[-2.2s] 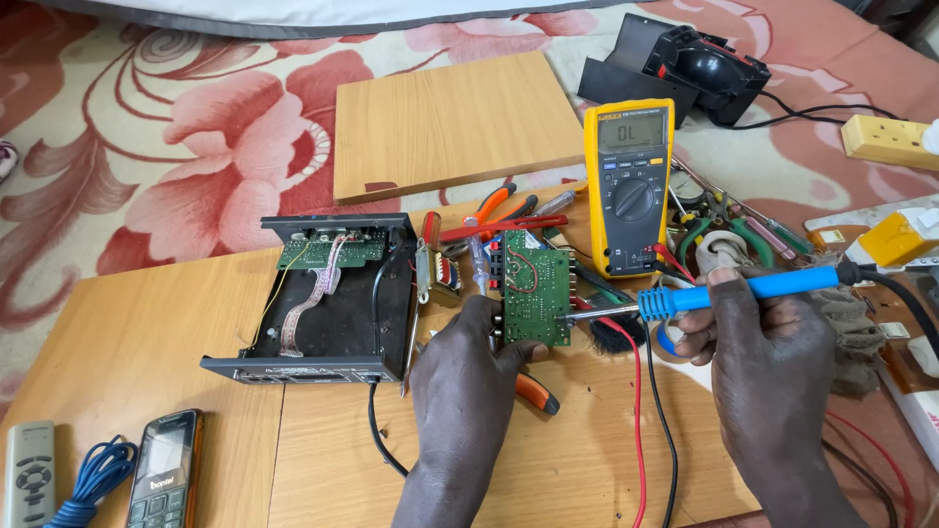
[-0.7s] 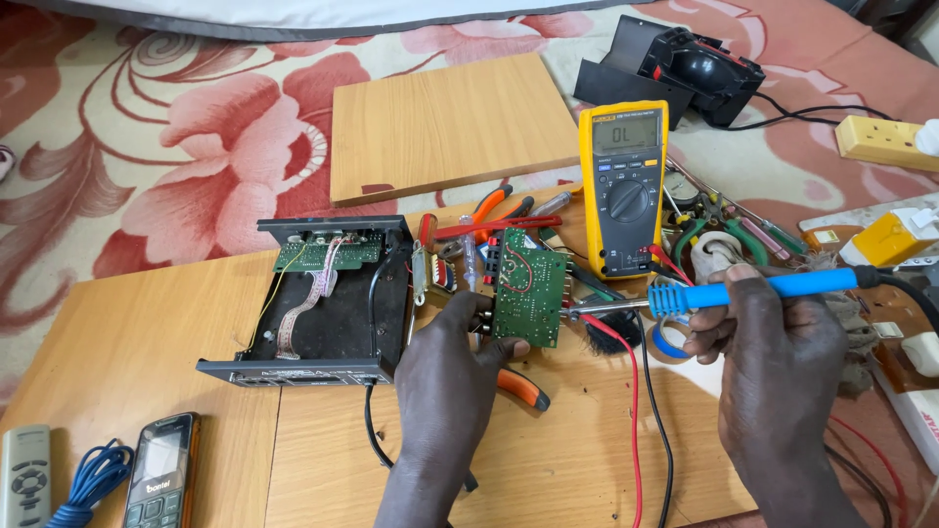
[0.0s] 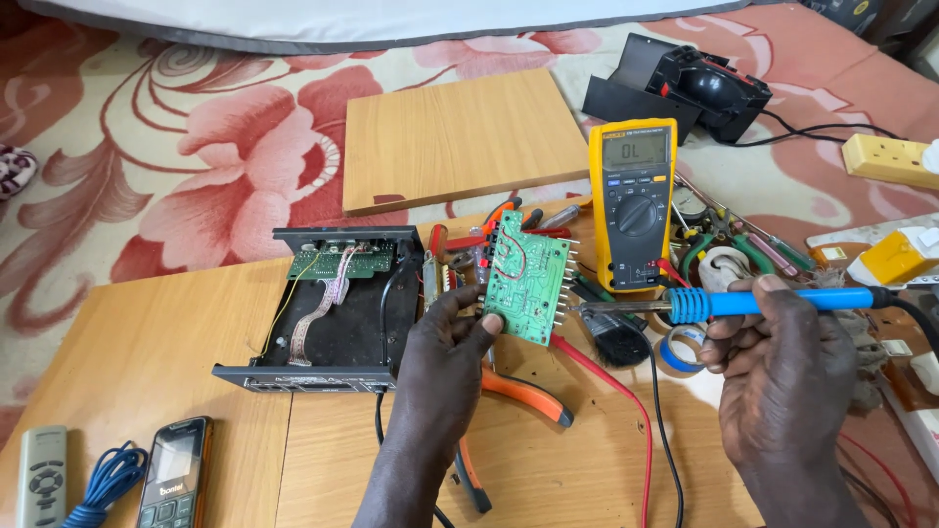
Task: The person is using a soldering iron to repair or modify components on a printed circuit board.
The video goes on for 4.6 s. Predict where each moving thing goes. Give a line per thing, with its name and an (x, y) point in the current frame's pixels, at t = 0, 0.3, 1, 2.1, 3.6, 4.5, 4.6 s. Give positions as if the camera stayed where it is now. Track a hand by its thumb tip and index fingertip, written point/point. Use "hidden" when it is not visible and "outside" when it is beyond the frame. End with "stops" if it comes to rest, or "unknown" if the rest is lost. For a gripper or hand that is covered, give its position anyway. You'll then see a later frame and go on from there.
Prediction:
blue soldering iron: (734, 304) (734, 303) (710, 301) (715, 300) (706, 303) (715, 303) (718, 302)
right hand: (769, 283)/(743, 300) (765, 282)/(737, 298) (735, 281)/(705, 291) (739, 280)/(712, 288) (729, 282)/(696, 295) (737, 282)/(713, 293) (741, 281)/(716, 290)

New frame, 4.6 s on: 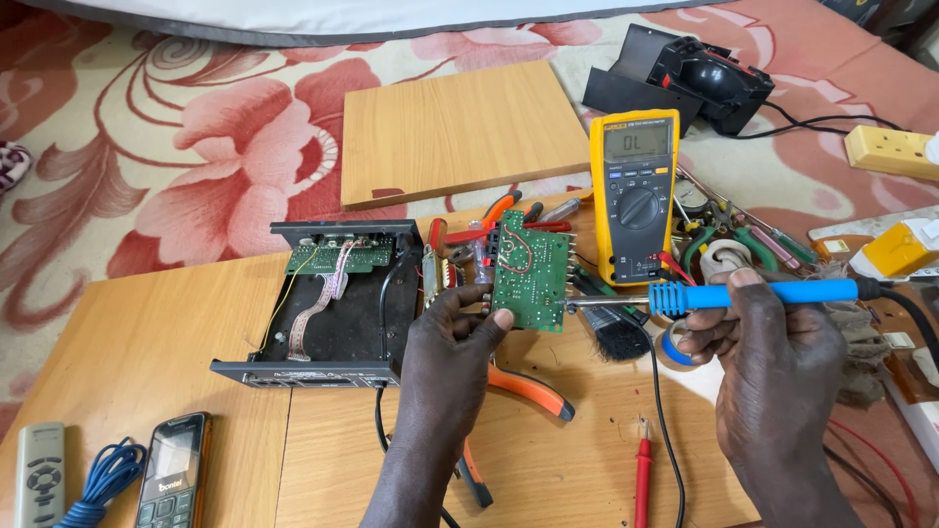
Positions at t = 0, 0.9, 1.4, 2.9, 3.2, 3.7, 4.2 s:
blue soldering iron: (720, 296) (709, 299) (707, 299) (709, 281) (707, 280) (712, 277) (723, 277)
green circuit board with heatsink: (531, 274) (533, 274) (534, 275) (535, 281) (537, 284) (524, 271) (510, 263)
left hand: (509, 314)/(499, 292) (512, 315)/(497, 288) (513, 315)/(498, 291) (509, 318)/(498, 288) (510, 320)/(502, 291) (500, 313)/(490, 287) (492, 304)/(479, 278)
right hand: (743, 274)/(718, 283) (731, 276)/(705, 291) (730, 276)/(699, 294) (719, 272)/(705, 257) (719, 274)/(703, 257) (729, 269)/(713, 253) (742, 271)/(723, 257)

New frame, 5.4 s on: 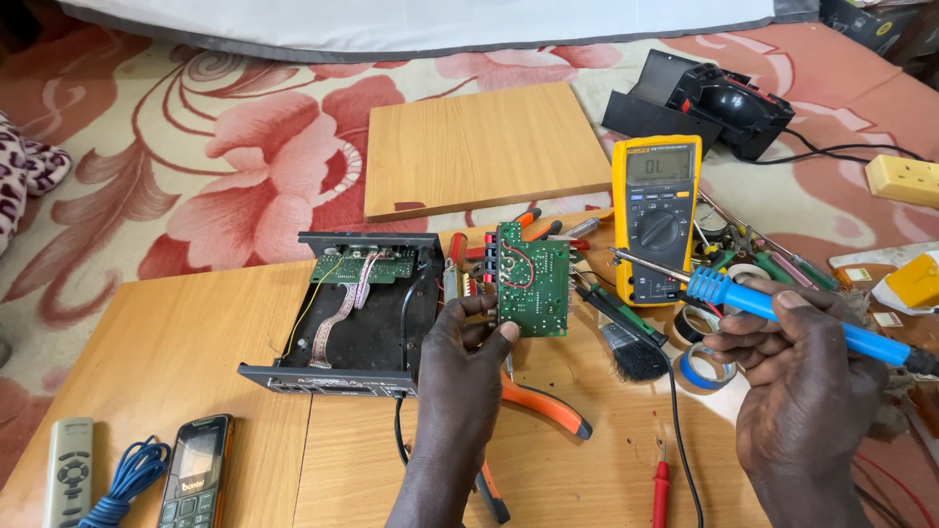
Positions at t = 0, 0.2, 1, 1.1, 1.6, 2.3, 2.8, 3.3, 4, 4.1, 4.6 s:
blue soldering iron: (759, 302) (762, 305) (761, 312) (760, 312) (763, 313) (764, 314) (770, 314) (770, 312) (773, 296) (786, 307) (780, 311)
green circuit board with heatsink: (531, 283) (532, 284) (535, 286) (536, 287) (540, 289) (545, 292) (544, 292) (545, 293) (554, 302) (558, 307) (550, 317)
left hand: (512, 327)/(502, 304) (513, 325)/(503, 302) (511, 325)/(506, 301) (512, 327)/(507, 302) (514, 329)/(509, 303) (516, 331)/(511, 303) (514, 330)/(511, 303) (514, 331)/(511, 304) (520, 336)/(519, 309) (516, 336)/(523, 308) (501, 327)/(507, 298)
right hand: (791, 302)/(765, 293) (791, 300)/(763, 291) (803, 306)/(759, 291) (800, 308)/(766, 296) (802, 309)/(760, 292) (804, 309)/(763, 293) (812, 312)/(789, 307) (814, 311)/(790, 305) (818, 278)/(761, 293) (843, 279)/(772, 314) (817, 285)/(767, 297)

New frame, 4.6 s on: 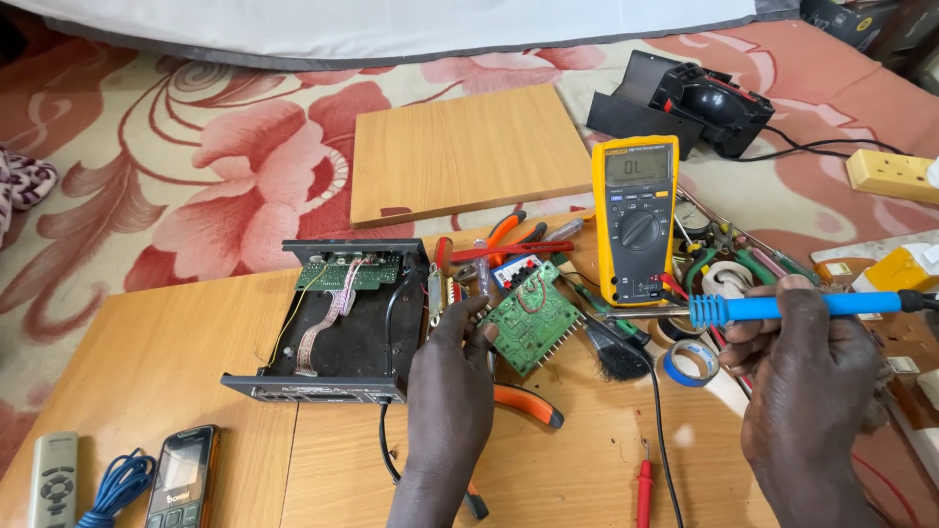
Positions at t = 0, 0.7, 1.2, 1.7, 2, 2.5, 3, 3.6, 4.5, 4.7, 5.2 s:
blue soldering iron: (759, 308) (759, 310) (749, 311) (740, 316) (731, 317) (733, 314) (733, 314) (731, 314) stops
green circuit board with heatsink: (531, 320) (543, 337) (543, 337) (546, 335) stops
left hand: (484, 331)/(490, 302) (477, 327)/(476, 311) (465, 331)/(492, 288) (535, 343)/(552, 323) (529, 351)/(550, 329) (517, 363)/(540, 315) (555, 340)/(551, 331) (560, 340)/(554, 338) (570, 340)/(560, 341) stops
right hand: (792, 281)/(745, 294) (791, 281)/(747, 298) (781, 282)/(739, 297) (769, 292)/(732, 301) (756, 294)/(726, 307) (761, 290)/(728, 307) (760, 289)/(724, 307) (758, 289)/(724, 311) (747, 289)/(718, 312) stops

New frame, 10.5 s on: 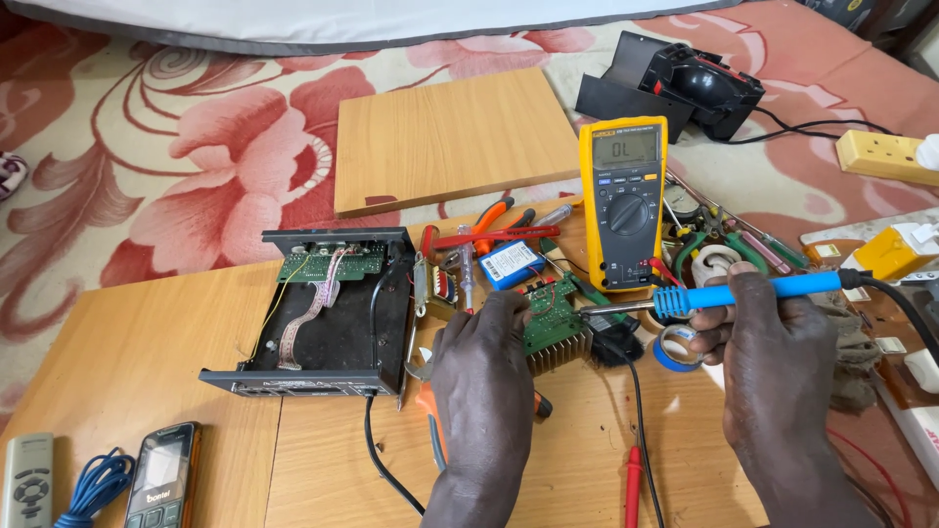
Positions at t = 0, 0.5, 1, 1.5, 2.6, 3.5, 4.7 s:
left hand: (523, 316)/(525, 314) (538, 321)/(538, 319) (540, 322)/(538, 321) (542, 322)/(540, 324) (556, 327)/(551, 339) (549, 323)/(541, 319) (537, 330)/(534, 326)

